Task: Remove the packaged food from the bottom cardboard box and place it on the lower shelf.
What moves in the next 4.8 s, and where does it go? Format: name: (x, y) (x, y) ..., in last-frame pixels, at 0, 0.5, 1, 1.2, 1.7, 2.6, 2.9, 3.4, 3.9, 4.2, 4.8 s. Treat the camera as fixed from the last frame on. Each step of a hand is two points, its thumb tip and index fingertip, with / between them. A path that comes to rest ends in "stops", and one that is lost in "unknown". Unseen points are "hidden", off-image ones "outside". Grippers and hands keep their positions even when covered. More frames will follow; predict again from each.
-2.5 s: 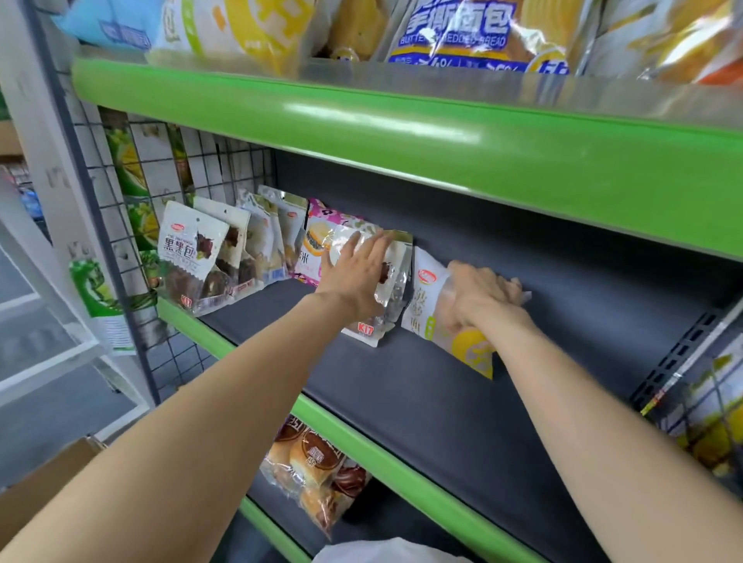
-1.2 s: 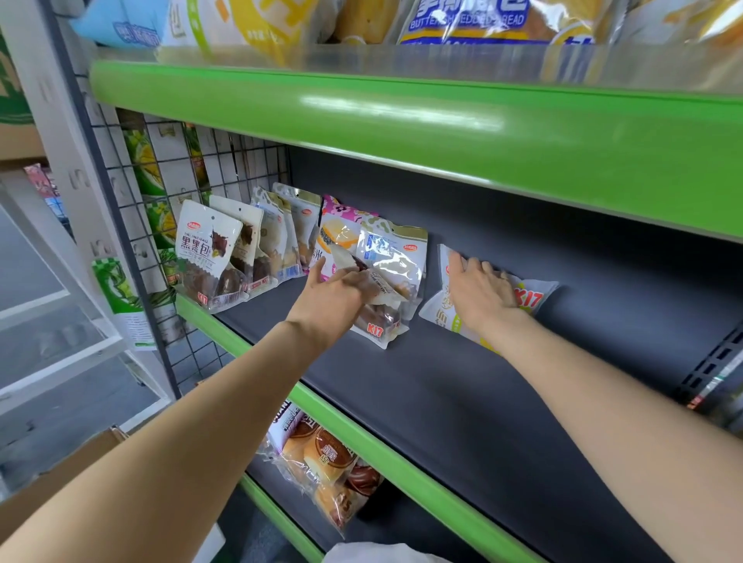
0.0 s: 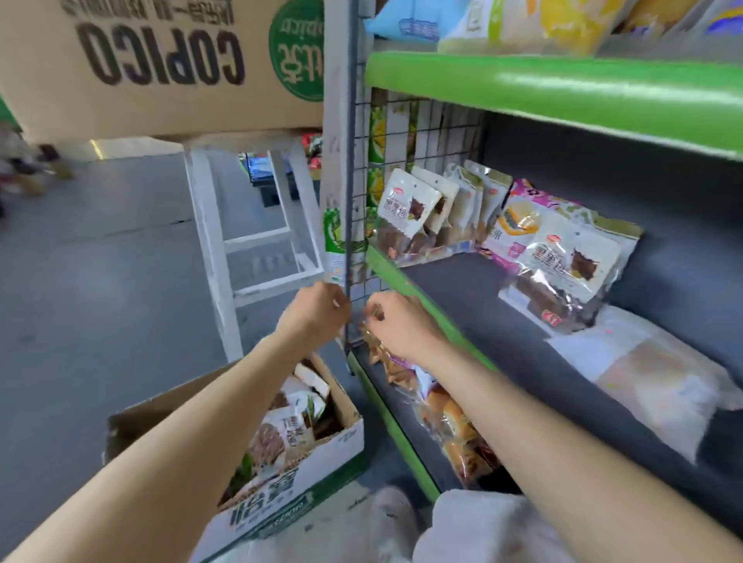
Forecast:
pink and white purple-rice bread packet: hidden (185, 437) (193, 445) (195, 447) (194, 391) (361, 260) (411, 253) (446, 248) (479, 230) (484, 218) (483, 199)
green and white chocolate bread packet: (276, 441) (276, 441) (271, 444) (273, 444) (261, 340) (457, 224) (497, 214) (547, 231) (567, 246) (561, 256) (521, 295)
left hand: (341, 306)/(347, 311) (227, 420)/(220, 425) (218, 451)/(167, 437) (220, 454)/(167, 453) (212, 391)/(191, 392) (388, 265)/(347, 260) (399, 247)/(420, 257) (470, 270)/(411, 251) (488, 249)/(445, 226) (486, 244)/(451, 214) (437, 229)/(494, 183)
right hand: (371, 315)/(363, 315) (273, 422)/(282, 428) (280, 451)/(284, 412) (279, 452)/(283, 419) (260, 331)/(278, 340) (474, 243)/(493, 248) (512, 227)/(525, 227) (566, 196)/(588, 184) (576, 200)/(605, 182) (568, 168)/(593, 193) (524, 206)/(550, 235)

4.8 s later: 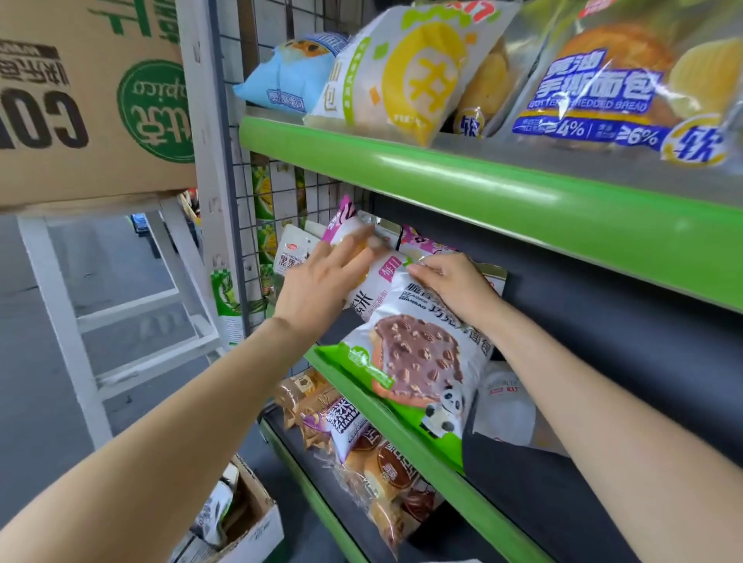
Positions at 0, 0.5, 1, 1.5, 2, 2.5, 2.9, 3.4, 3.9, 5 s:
yellow K17 pineapple bread packet: (517, 412) (517, 412) (517, 412) (517, 412) (517, 412) (521, 407) (558, 368) (561, 380) (572, 393) (570, 370)
pink and white purple-rice bread packet: (366, 261) (367, 267) (396, 264) (396, 283) (388, 291) stops
green and white chocolate bread packet: (412, 354) (401, 358) (423, 305) (434, 305) (519, 362) (507, 371) (516, 347) (517, 350) (531, 364) (722, 445)
left hand: (328, 291)/(375, 245) (383, 261)/(370, 283) (405, 277)/(370, 254) (390, 266)/(385, 245) (510, 414)/(469, 274) (502, 381)/(435, 283) (514, 363)/(445, 268) (527, 376)/(458, 275) (538, 384)/(465, 283) (600, 409)/(623, 355)
right hand: (404, 265)/(429, 293) (408, 272)/(408, 264) (431, 236)/(446, 252) (434, 232)/(446, 248) (505, 255)/(510, 292) (510, 451)/(509, 373) (551, 329)/(550, 305) (515, 365)/(545, 315) (577, 309)/(573, 303) (666, 417)/(692, 373)

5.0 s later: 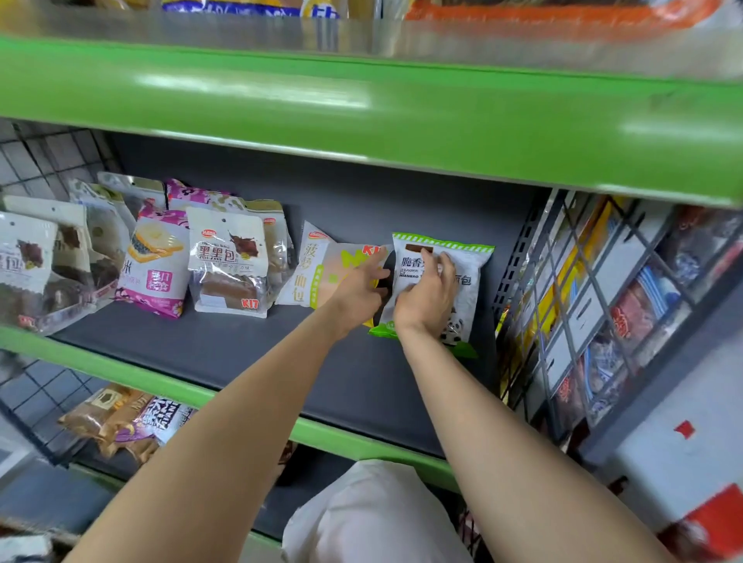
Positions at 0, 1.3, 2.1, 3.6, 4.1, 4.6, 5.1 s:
yellow K17 pineapple bread packet: (334, 274) hidden hidden (351, 275) stops
green and white chocolate bread packet: (435, 290) hidden hidden (430, 306) stops
pink and white purple-rice bread packet: hidden outside outside (37, 378) (308, 338) (275, 327) (137, 259)
green and white chocolate bread packet: hidden outside outside (201, 265) (435, 326) (418, 335) (418, 335)
left hand: (374, 299)/(384, 250) outside outside outside (319, 279)/(271, 283) (278, 270)/(250, 278) (146, 319)/(71, 226)
right hand: (417, 286)/(427, 247) outside outside (148, 280)/(251, 256) (413, 346)/(443, 276) (239, 350)/(276, 284) (105, 275)/(171, 241)

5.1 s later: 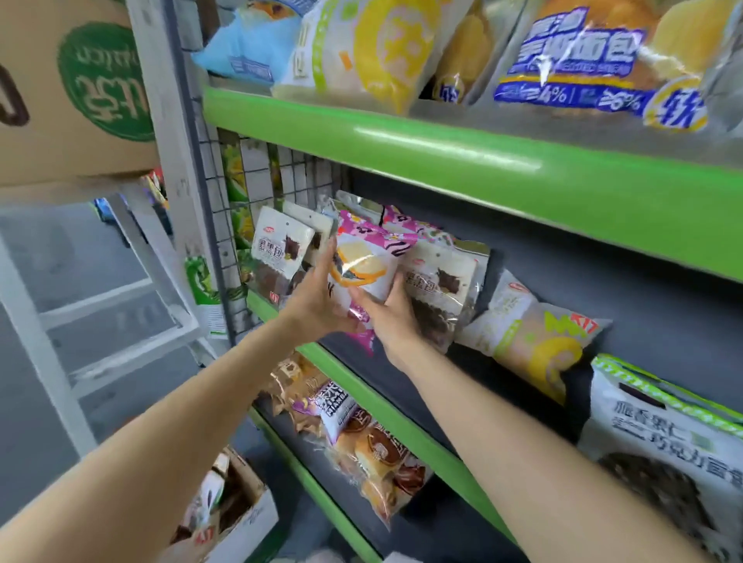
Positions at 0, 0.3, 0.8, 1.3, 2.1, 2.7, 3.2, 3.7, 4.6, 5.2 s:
pink and white purple-rice bread packet: (363, 273) (341, 272) (338, 277) (346, 279) stops
pink and white purple-rice bread packet: hidden hidden hidden hidden (125, 559) (136, 555) (114, 471) (215, 314) (312, 285) (320, 282)
yellow K17 pineapple bread packet: outside outside outside outside outside (175, 535) (173, 457) (243, 338) (386, 274) (406, 300)
left hand: (366, 328)/(335, 239) (347, 317)/(318, 242) (335, 328)/(304, 252) (206, 393)/(214, 394) outside/(95, 561) outside/(118, 551) (130, 466)/(96, 469) (239, 323)/(215, 324) (332, 305)/(297, 282) (345, 307)/(285, 263)
right hand: (349, 284)/(393, 264) (329, 292)/(366, 262) (344, 305)/(362, 283) (238, 397)/(241, 394) outside/(172, 516) (172, 542)/(191, 506) (169, 447)/(208, 438) (284, 354)/(283, 309) (379, 281)/(410, 260) (404, 299)/(431, 281)

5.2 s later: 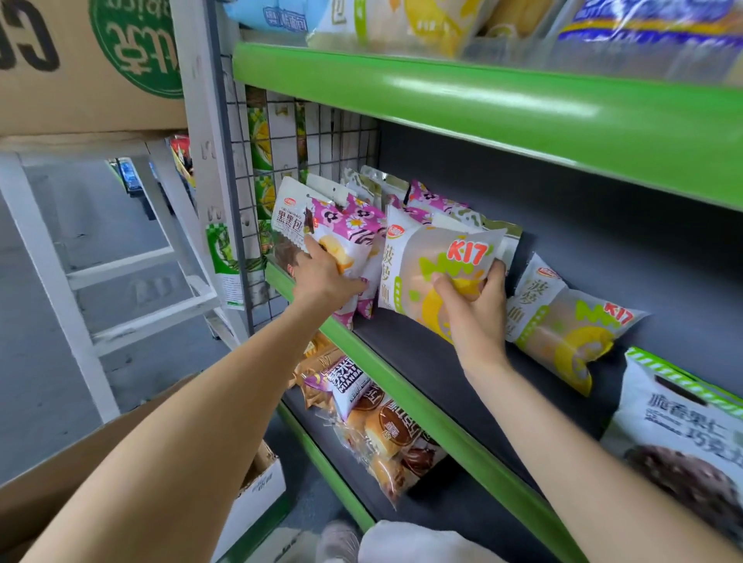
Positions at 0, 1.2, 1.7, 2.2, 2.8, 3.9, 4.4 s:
yellow K17 pineapple bread packet: (435, 273) (562, 343) (564, 354) hidden hidden hidden hidden
green and white chocolate bread packet: (198, 452) (198, 452) (198, 452) (198, 452) (169, 472) (164, 491) (138, 448)
green and white chocolate bread packet: hidden hidden hidden hidden outside outside (114, 533)
left hand: (365, 282)/(307, 233) (526, 362)/(512, 289) (363, 327)/(369, 326) (113, 476)/(101, 483) (72, 531)/(74, 518) (88, 555)/(72, 548) (121, 488)/(124, 480)
right hand: (431, 274)/(460, 257) (579, 346)/(580, 291) (413, 348)/(390, 330) (186, 452)/(188, 427) (192, 471)/(194, 459) (166, 451)/(175, 449) (129, 427)/(139, 430)

